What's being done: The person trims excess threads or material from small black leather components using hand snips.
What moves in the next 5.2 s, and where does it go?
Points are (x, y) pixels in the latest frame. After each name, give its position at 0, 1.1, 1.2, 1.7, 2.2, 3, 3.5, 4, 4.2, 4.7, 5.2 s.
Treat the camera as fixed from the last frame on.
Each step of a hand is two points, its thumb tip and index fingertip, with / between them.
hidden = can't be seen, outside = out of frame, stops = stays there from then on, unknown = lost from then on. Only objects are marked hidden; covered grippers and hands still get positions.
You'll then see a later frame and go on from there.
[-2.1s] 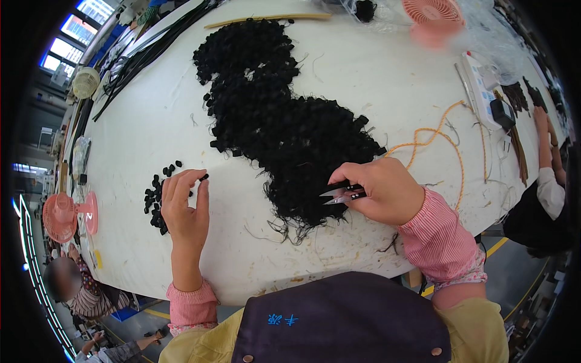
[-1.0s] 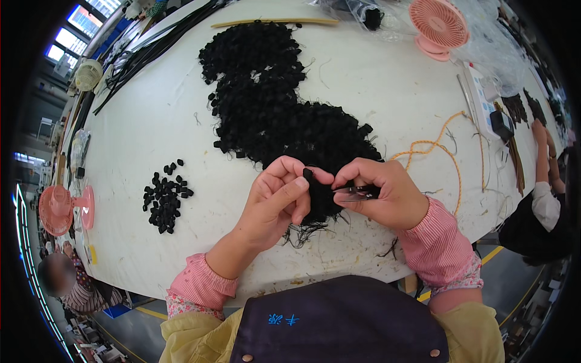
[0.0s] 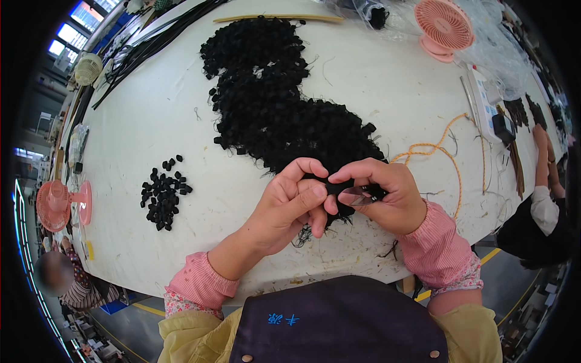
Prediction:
metal thread snips with black handles: (362, 194) (350, 211) (349, 208) (342, 191) (353, 183) (349, 211) (349, 186) (341, 193) (341, 194) (349, 187) (361, 186)
left hand: (322, 186)/(325, 174) (321, 187)/(324, 181) (318, 184)/(320, 180) (317, 188)/(319, 184) (318, 185)/(319, 180) (323, 187)/(326, 181) (315, 184)/(316, 180) (320, 190)/(322, 184) (319, 190)/(322, 184) (317, 185)/(319, 179) (322, 187)/(326, 177)
right hand: (348, 199)/(340, 181) (351, 204)/(339, 186) (349, 204)/(338, 182) (347, 198)/(352, 187) (346, 194)/(353, 181) (352, 204)/(346, 190) (347, 195)/(348, 177) (347, 199)/(354, 191) (345, 199)/(353, 193) (344, 194)/(345, 186) (345, 191)/(347, 182)

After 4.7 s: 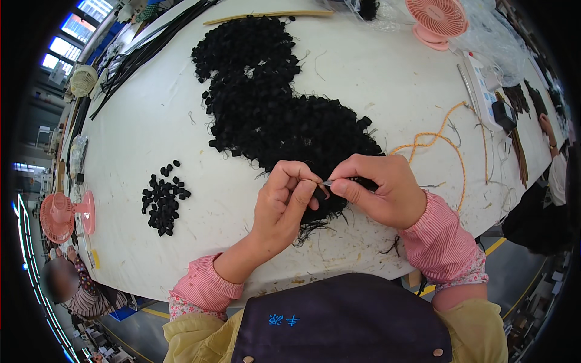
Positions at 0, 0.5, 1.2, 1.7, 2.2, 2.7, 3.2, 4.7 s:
small black leather loop: (320, 191) (329, 184) (325, 187) (327, 183) (312, 177) (318, 180) stops
left hand: (312, 183)/(314, 177) (317, 185)/(321, 174) (318, 194)/(312, 180) (322, 190)/(319, 179) (309, 177)/(308, 175) (313, 181)/(313, 180) stops
right hand: (340, 192)/(341, 183) (341, 188)/(342, 179) (336, 191)/(332, 181) (336, 188)/(333, 177) (349, 185)/(346, 159) (349, 189)/(348, 177) (349, 188)/(351, 173) (353, 189)/(347, 177)

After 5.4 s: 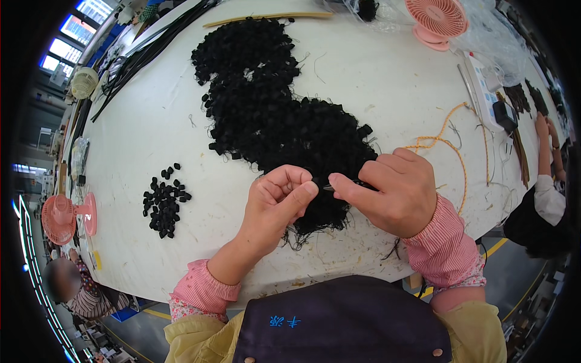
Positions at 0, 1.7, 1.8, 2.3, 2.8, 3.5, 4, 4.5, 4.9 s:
metal thread snips with black handles: (336, 187) (371, 171) (368, 189) (370, 191) (355, 209) (348, 210) (339, 196) (336, 200) (345, 185)
small black leather loop: (319, 182) (187, 174) stops
small black leather loop: hidden (309, 184) (308, 183) (318, 189) (327, 195) (324, 197) (322, 199) (326, 203) (321, 195)
left hand: (314, 184)/(312, 184) (316, 191)/(317, 194) (314, 190)/(315, 193) (313, 197)/(307, 161) (320, 198)/(320, 191) (314, 193)/(315, 188) (313, 193)/(316, 194) (319, 197)/(322, 197) (311, 192)/(312, 190)
right hand: (352, 191)/(345, 183) (353, 177)/(350, 161) (354, 193)/(344, 176) (345, 201)/(338, 183) (341, 207)/(334, 188) (335, 216)/(336, 190) (344, 203)/(348, 192) (346, 206)/(355, 199) (342, 202)/(344, 186)

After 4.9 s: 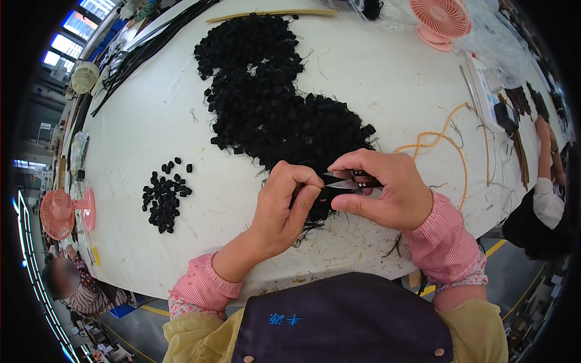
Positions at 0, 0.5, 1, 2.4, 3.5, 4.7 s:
metal thread snips with black handles: (350, 181) (353, 204) (347, 205) (347, 195) (356, 186) (356, 199)
left hand: (315, 187)/(316, 185) (325, 192)/(325, 180) (318, 184)/(319, 179) (316, 183)/(316, 176) (320, 188)/(318, 182) (326, 198)/(328, 195)
right hand: (346, 198)/(349, 182) (360, 189)/(354, 179) (350, 199)/(346, 185) (344, 201)/(344, 183) (339, 194)/(338, 181) (347, 210)/(339, 184)

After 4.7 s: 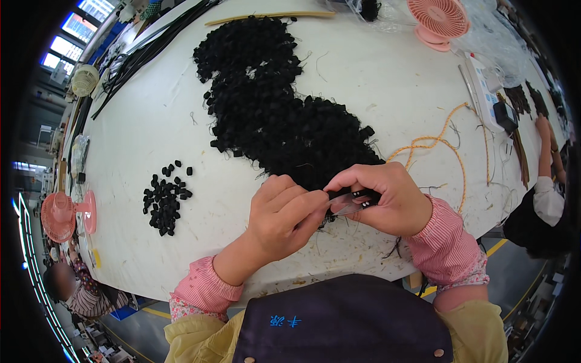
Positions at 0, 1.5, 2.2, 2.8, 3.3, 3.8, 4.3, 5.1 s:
metal thread snips with black handles: (352, 201) (334, 186) (353, 178) (351, 189) (350, 192) (364, 183) (362, 201) (348, 183)
small black leather loop: (330, 194) (318, 180) (237, 183) (188, 186) stops
left hand: (323, 200)/(324, 198) (314, 184)/(311, 183) (213, 187)/(218, 181) (324, 200)/(324, 186) (317, 196)/(323, 190) (314, 198)/(323, 187) (321, 195)/(324, 188) (310, 185)/(311, 179)
right hand: (344, 212)/(334, 187) (356, 190)/(344, 183) (355, 183)/(351, 169) (346, 198)/(341, 180) (346, 199)/(340, 182) (349, 194)/(350, 175) (344, 206)/(344, 184) (343, 197)/(345, 176)

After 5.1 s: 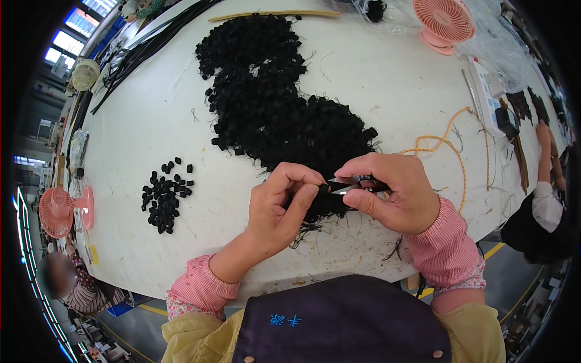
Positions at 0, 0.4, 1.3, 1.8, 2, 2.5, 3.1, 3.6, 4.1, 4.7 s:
metal thread snips with black handles: (354, 185) (343, 193) (350, 199) (355, 205) (356, 206) (347, 211) (341, 193) (341, 193) (361, 189) (359, 190)
left hand: (314, 186)/(317, 180) (320, 192)/(323, 187) (321, 189)/(321, 183) (327, 195)/(327, 178) (322, 191)/(325, 186) (317, 187)/(318, 182) (319, 190)/(318, 186) (320, 189)/(320, 185) (327, 195)/(327, 192) (327, 192)/(323, 186)
right hand: (349, 199)/(352, 178) (351, 200)/(351, 187) (344, 208)/(341, 186) (364, 198)/(353, 184) (362, 201)/(352, 186) (349, 210)/(344, 192) (350, 200)/(349, 184) (349, 199)/(353, 189) (351, 198)/(352, 182) (342, 197)/(341, 188)

